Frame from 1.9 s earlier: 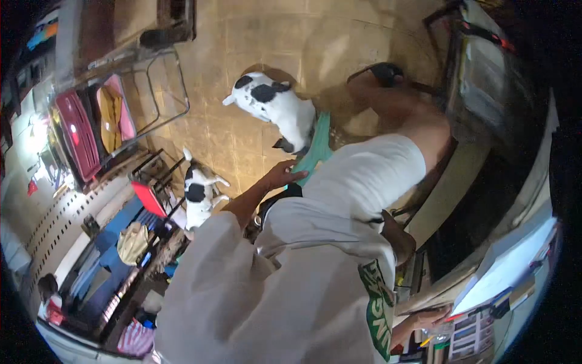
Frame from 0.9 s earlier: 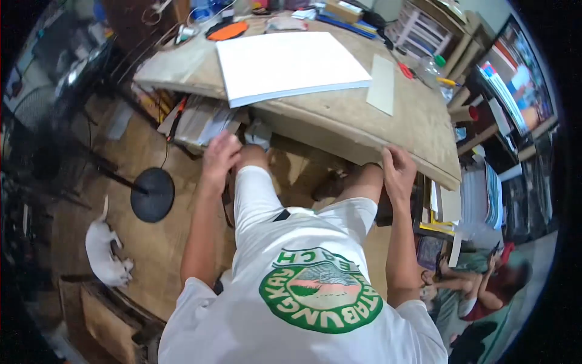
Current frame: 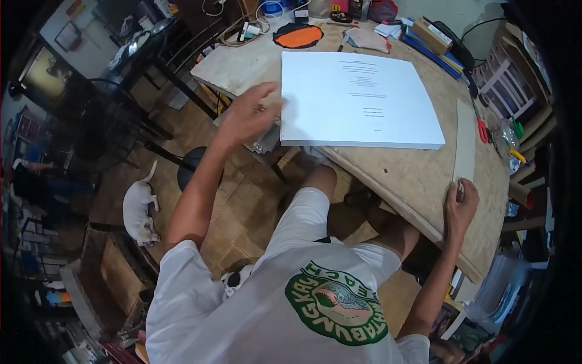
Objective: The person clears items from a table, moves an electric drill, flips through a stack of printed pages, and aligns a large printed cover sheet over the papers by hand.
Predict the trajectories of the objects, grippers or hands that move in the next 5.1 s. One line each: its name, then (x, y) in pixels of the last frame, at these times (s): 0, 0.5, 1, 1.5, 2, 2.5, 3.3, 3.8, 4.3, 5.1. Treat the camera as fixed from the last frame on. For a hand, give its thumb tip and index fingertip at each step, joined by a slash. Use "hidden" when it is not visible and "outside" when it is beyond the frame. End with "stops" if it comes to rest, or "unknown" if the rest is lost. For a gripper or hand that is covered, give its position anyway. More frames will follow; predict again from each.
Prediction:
thick stack of printed white pages: (359, 98) (351, 97) (345, 97) (352, 95) (346, 85) (343, 78) (331, 73) (344, 75) (364, 81) (335, 74)
thick stack of printed white pages: (359, 144) (351, 145) (334, 146) (306, 141) (278, 132) stops
left hand: (284, 108)/(277, 87) (279, 119)/(287, 116) (287, 106)/(286, 115) (287, 88)/(289, 80) (283, 84)/(286, 75) (317, 115)/(288, 92) (315, 113)/(286, 87) (313, 119)/(280, 91) (310, 124)/(284, 89) (267, 126)/(259, 111)
right hand: (457, 187)/(462, 180) (435, 131)/(442, 127) (430, 135)/(439, 131) (431, 135)/(441, 131) (331, 127)/(340, 90) (327, 116)/(328, 103) (303, 100)/(309, 84) (311, 86)/(312, 74) (317, 74)/(320, 68) (309, 88)/(312, 82)

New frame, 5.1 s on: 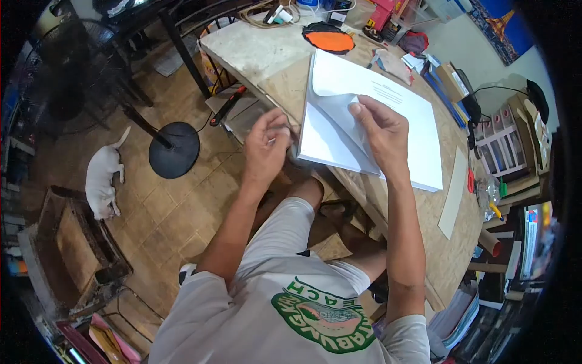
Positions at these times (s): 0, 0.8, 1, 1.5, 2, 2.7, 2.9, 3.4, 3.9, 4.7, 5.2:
thick stack of printed white pages: (391, 107) (368, 130) (370, 153) (378, 173) (375, 171) (374, 172) (373, 172) (405, 141) (397, 149) (384, 164) (393, 149)
thick stack of printed white pages: (332, 155) (296, 131) (321, 173) (335, 202) (332, 203) (328, 201) (326, 200) (359, 197) (355, 200) (337, 202) (349, 205)
left hand: (289, 131)/(280, 110) (334, 170)/(332, 172) (371, 228)/(367, 219) (353, 231)/(360, 209) (358, 228)/(360, 205) (356, 229)/(361, 206) (364, 222)/(364, 207) (360, 211)/(356, 206) (357, 228)/(359, 211) (368, 226)/(364, 214) (365, 221)/(362, 211)
right hand: (355, 109)/(355, 101) (349, 192)/(353, 155) (377, 224)/(384, 197) (381, 257)/(396, 227) (369, 267)/(391, 232) (365, 246)/(389, 223) (364, 240)/(386, 217) (439, 196)/(444, 188) (408, 216)/(413, 206) (381, 241)/(387, 219) (411, 218)/(410, 204)

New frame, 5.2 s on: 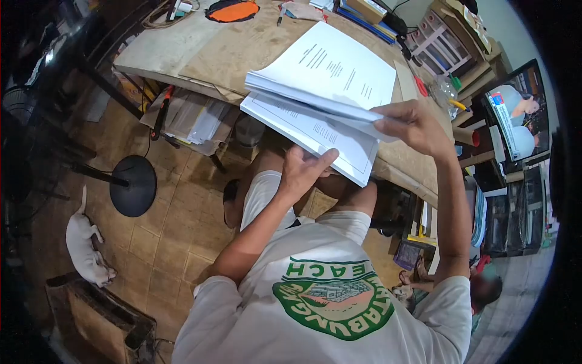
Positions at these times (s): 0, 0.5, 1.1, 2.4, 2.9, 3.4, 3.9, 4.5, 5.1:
thick stack of printed white pages: (329, 73) (327, 85) (347, 57) (332, 91) (327, 128) (352, 144) (376, 58) (388, 57) (390, 62)
thick stack of printed white pages: (309, 135) (295, 135) (317, 111) (298, 150) (337, 109) (375, 69) (406, 36) (411, 35) (370, 41)
left hand: (335, 153)/(327, 146) (335, 154)/(327, 144) (331, 150)/(329, 150) (325, 138)/(314, 127) (218, 137)/(209, 129) (243, 149)/(229, 118) (257, 21)/(243, 5) (262, 12)/(243, 1) (265, 13)/(246, 0)
right hand: (378, 125)/(370, 115) (365, 161)/(354, 143) (415, 83)/(405, 62) (378, 55)/(379, 50) (394, 145)/(393, 139) (410, 182)/(402, 172) (422, 119)/(421, 107) (449, 107)/(462, 97) (447, 124)/(470, 116)

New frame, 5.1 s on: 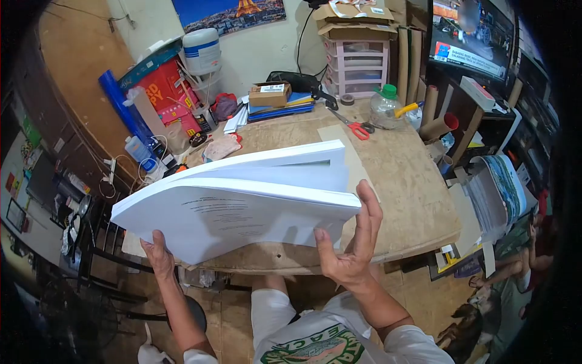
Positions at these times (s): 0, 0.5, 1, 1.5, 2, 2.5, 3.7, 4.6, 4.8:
thick stack of printed white pages: (236, 217) (240, 234) (262, 252) (246, 238) (253, 225) (261, 238) (414, 205) (480, 224) (475, 214)
thick stack of printed white pages: (255, 164) (254, 184) (247, 192) (237, 168) hidden hidden (215, 245) (236, 232) (234, 231)
left hand: (157, 230)/(150, 215) (155, 232)/(150, 215) (157, 232)/(150, 218) (154, 233)/(151, 222) (191, 216)/(191, 217) (182, 213)/(201, 220) (164, 280)/(167, 276) (206, 283)/(210, 278) (204, 280)/(207, 272)
right hand: (322, 232)/(348, 200) (333, 233)/(360, 203) (319, 230)/(318, 207) (315, 217)/(316, 205) (307, 213)/(309, 210) (310, 219)/(305, 213) (458, 231)/(446, 221) (491, 254)/(487, 249) (480, 251)/(478, 247)

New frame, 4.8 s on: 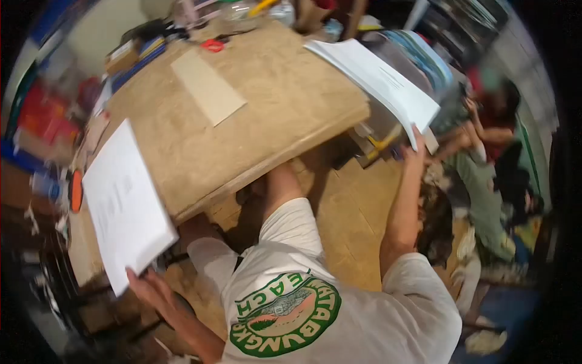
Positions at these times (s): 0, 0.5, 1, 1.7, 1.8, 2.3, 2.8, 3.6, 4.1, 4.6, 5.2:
thick stack of printed white pages: (380, 82) (378, 93) (366, 93) stops
thick stack of printed white pages: (125, 205) (136, 199) (143, 173) (150, 174) (150, 171) (143, 171) stops
blue Sierra Vida cover sheet: (423, 56) (423, 56) (423, 56) (338, 64) (339, 91) (368, 88) (274, 121) (278, 111) (272, 112) (273, 108) (325, 96)
blue Sierra Vida cover sheet: hidden hidden hidden hidden hidden hidden hidden hidden (199, 111) (197, 113) (244, 132)
left hand: (124, 268)/(127, 258) (139, 262)/(142, 253) (140, 238)/(145, 231) (149, 241)/(157, 236) (160, 243)/(178, 241) (246, 81)/(251, 60) (219, 84)/(216, 77) (215, 73)/(222, 70) (244, 140)/(242, 128) (242, 134)/(233, 123) (211, 123)/(221, 120)
right hand: (409, 127)/(406, 123) (403, 125)/(401, 126) (425, 91)/(434, 83) (414, 79)/(409, 60) (422, 84)/(415, 59) (491, 50)/(495, 15) (340, 121)/(347, 109) (359, 133)/(358, 138) (356, 132)/(365, 125) (344, 130)/(345, 131) (398, 103)/(399, 104)

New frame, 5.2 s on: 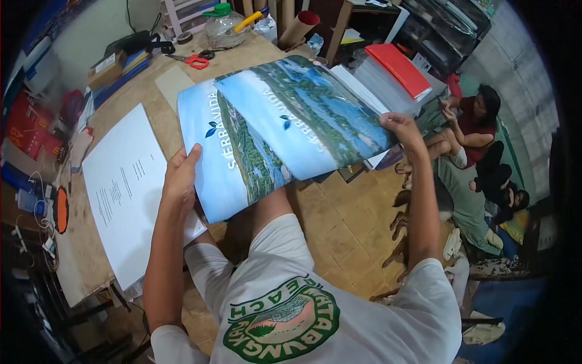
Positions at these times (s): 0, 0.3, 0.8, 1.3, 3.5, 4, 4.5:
blue Sierra Vida cover sheet: (309, 114) (319, 106) (456, 125) (445, 236) (128, 196) (140, 206) (124, 228)
blue Sierra Vida cover sheet: (232, 155) (240, 143) (331, 76) (417, 59) (374, 151) stops
left hand: (199, 145)/(208, 142) (203, 146)/(209, 141) (308, 28)/(305, 24) (400, 12)/(403, 6) (47, 152)/(31, 134) (87, 248)/(78, 234) (137, 297)/(114, 281)
right hand: (381, 119)/(382, 119) (392, 100)/(393, 100) (509, 178)/(511, 172) (483, 254)/(481, 253) (209, 189)/(208, 154) (192, 203)/(200, 176) (194, 205)/(197, 178)

